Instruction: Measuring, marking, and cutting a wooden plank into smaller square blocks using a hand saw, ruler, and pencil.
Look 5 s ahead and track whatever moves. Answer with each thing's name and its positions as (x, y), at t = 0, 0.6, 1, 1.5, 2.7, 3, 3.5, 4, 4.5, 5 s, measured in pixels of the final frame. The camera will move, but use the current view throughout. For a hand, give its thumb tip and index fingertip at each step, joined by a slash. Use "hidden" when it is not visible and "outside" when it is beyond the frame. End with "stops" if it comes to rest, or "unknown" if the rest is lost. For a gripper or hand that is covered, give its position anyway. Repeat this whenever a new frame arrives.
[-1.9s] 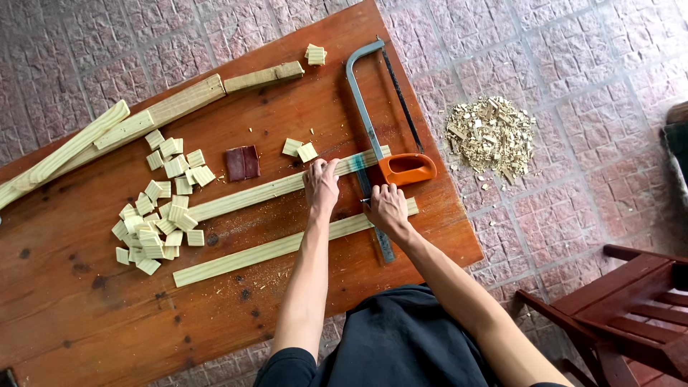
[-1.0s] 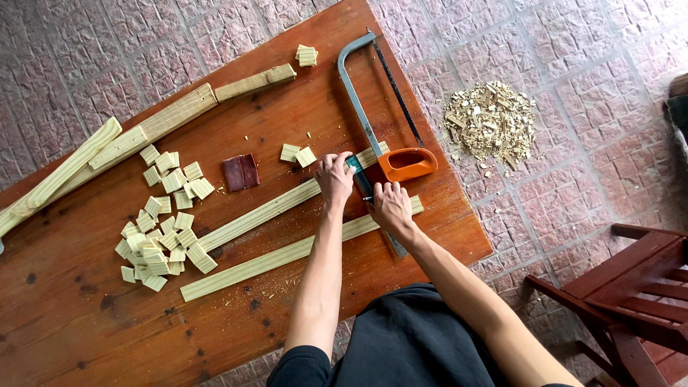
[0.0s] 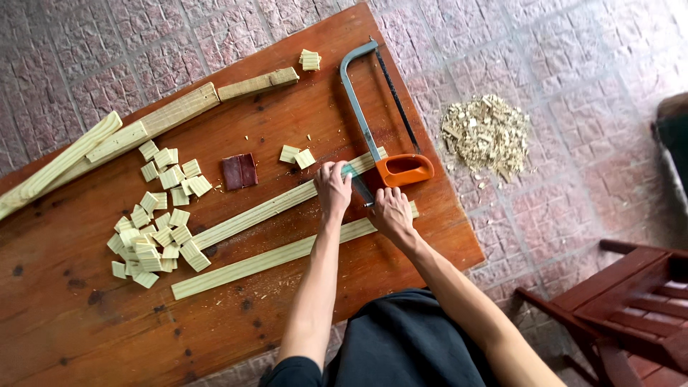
translucent green ruler: (372, 206) (353, 220) (342, 221) (343, 220) (336, 218) (343, 237) (393, 239) (401, 244) stops
dark pencil: (372, 204) (349, 222) (347, 224) (366, 222) (425, 211) (423, 211) (430, 215) (425, 218) (420, 222) (414, 216)
left hand: (348, 174)/(345, 164) (314, 234)/(298, 227) (323, 253)/(300, 243) (359, 245)/(351, 233) (338, 220)/(336, 216) (346, 241)/(345, 234) (396, 240)/(389, 247) (408, 245)/(392, 216) stops
right hand: (370, 213)/(380, 201) (354, 226)/(352, 215) (354, 227)/(349, 218) (374, 220)/(370, 217) (422, 211)/(420, 210) (416, 213)/(415, 209) (426, 214)/(423, 214) (414, 224)/(413, 219) (412, 227)/(413, 221) (412, 220)/(410, 213)

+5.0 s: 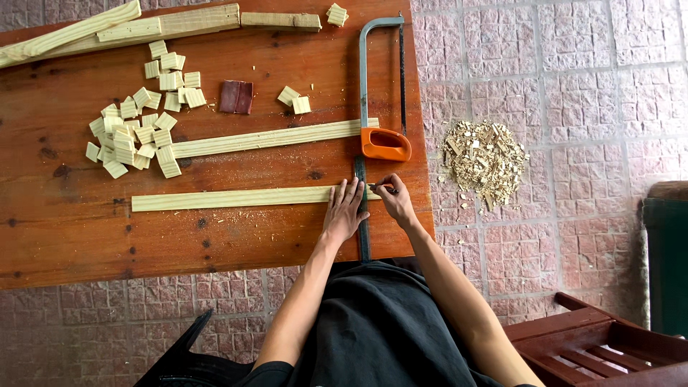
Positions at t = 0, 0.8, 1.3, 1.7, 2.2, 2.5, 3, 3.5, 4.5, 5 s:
longer pale wooden plank: (259, 197) (259, 197) (259, 197) (259, 197) (259, 197) (259, 197) (258, 198) (259, 189) (318, 176) (324, 170)
translucent green ruler: (362, 210) (362, 210) (362, 210) (362, 210) (360, 210) (342, 204) (333, 225) stops
dark pencil: (382, 186) (383, 188) (383, 190) (384, 194) (392, 195) (365, 213) (360, 217) (355, 220) stops
hacksaw with orange handle: (384, 94) (384, 94) (384, 94) (384, 94) (384, 94) (384, 94) (384, 94) (384, 96) (470, 110) (460, 134)
left hand: (370, 212)/(363, 183) (370, 214)/(363, 183) (370, 214)/(363, 184) (370, 214)/(363, 183) (368, 213)/(361, 182) (342, 204)/(323, 193) (338, 200)/(341, 192) (341, 197)/(343, 184) (399, 188)/(401, 170) (414, 163)/(401, 138)
right hand: (378, 189)/(379, 183) (378, 189)/(378, 184) (377, 190)/(378, 184) (378, 194)/(379, 189) (383, 197)/(381, 193) (359, 219)/(363, 209) (348, 226)/(346, 216) (376, 179)/(376, 168) (470, 146)/(464, 154) (470, 159)/(468, 166)

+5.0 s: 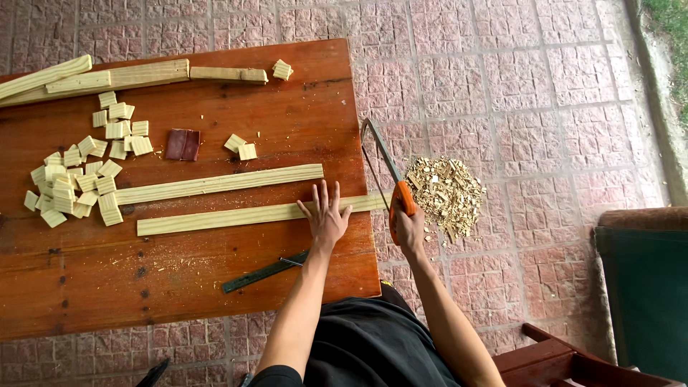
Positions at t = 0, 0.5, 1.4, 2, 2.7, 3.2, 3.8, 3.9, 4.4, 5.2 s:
hacksaw with orange handle: (389, 178) (386, 173) (382, 185) (379, 169) (381, 181) (374, 167) (372, 159) (372, 168) (371, 157) (377, 170)
right hand: (397, 203)/(395, 209) (392, 200)/(392, 206) (388, 221)/(387, 234) (383, 180)/(381, 185) (389, 194)/(387, 205) (378, 178)/(378, 187) (371, 171)/(372, 178) (376, 184)/(378, 193) (372, 160)/(372, 166) (381, 171)/(382, 179)

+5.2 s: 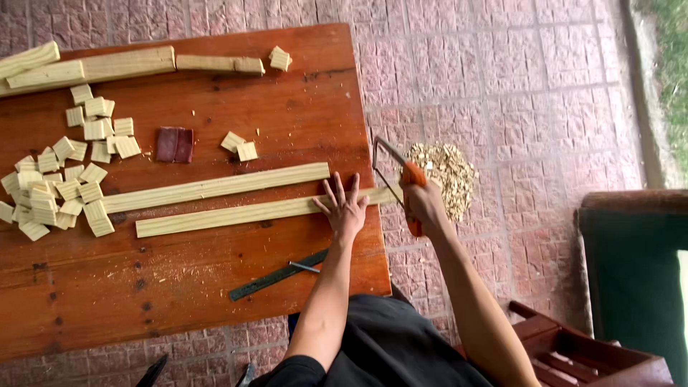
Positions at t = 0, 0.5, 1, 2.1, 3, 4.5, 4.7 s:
hacksaw with orange handle: (400, 182) (389, 172) (390, 175) (393, 179) (392, 165) (407, 186) (404, 188)
left hand: (368, 197)/(357, 176) (365, 201)/(357, 178) (367, 198)/(356, 176) (368, 197)/(357, 176) (368, 192)/(358, 170) (366, 201)/(370, 184) (371, 202)/(372, 186)
right hand: (402, 181)/(404, 190) (391, 167)/(391, 176) (390, 171)/(392, 181) (391, 176)/(393, 180) (393, 155)/(394, 164) (407, 191)/(414, 206) (403, 193)/(409, 207)

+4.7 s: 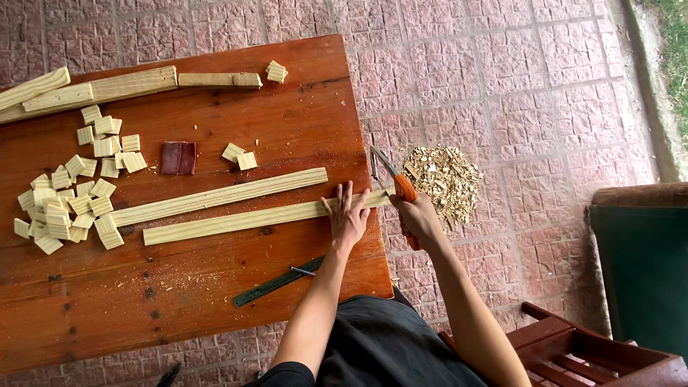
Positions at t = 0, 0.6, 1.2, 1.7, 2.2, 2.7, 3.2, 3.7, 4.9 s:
hacksaw with orange handle: (394, 191) (396, 195) (388, 180) (385, 172) (394, 185) (402, 197) (397, 187) (387, 169) (384, 168)
right hand: (394, 197)/(400, 210) (395, 203)/(400, 216) (387, 184)/(388, 191) (386, 172)/(387, 180) (396, 192)/(399, 200) (407, 204)/(410, 216) (395, 193)/(397, 201) (390, 171)/(391, 180) (379, 161)/(379, 172)

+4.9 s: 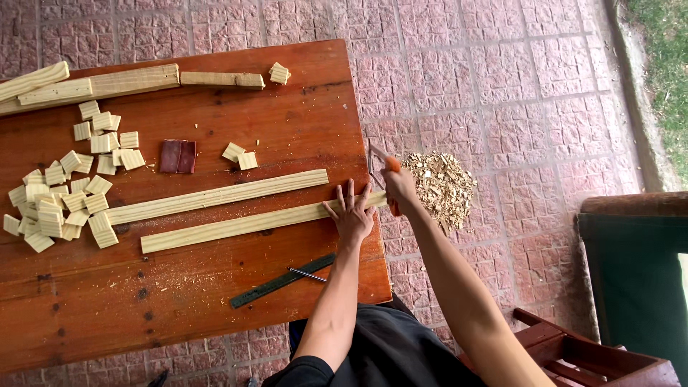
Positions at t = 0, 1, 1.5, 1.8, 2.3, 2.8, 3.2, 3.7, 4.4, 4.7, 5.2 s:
hacksaw with orange handle: (387, 173) (407, 201) (391, 184) (404, 200) (404, 204) (402, 199) (389, 179) (387, 177) (391, 188) stops
right hand: (382, 166)/(382, 177) (410, 199)/(409, 210) (394, 184)/(398, 201) (411, 202)/(414, 217) (400, 213)/(408, 235) (405, 209)/(409, 224) (391, 184)/(392, 190) (386, 172)/(388, 179) (389, 187)/(392, 194) (387, 170)/(388, 180) (382, 171)/(384, 179)

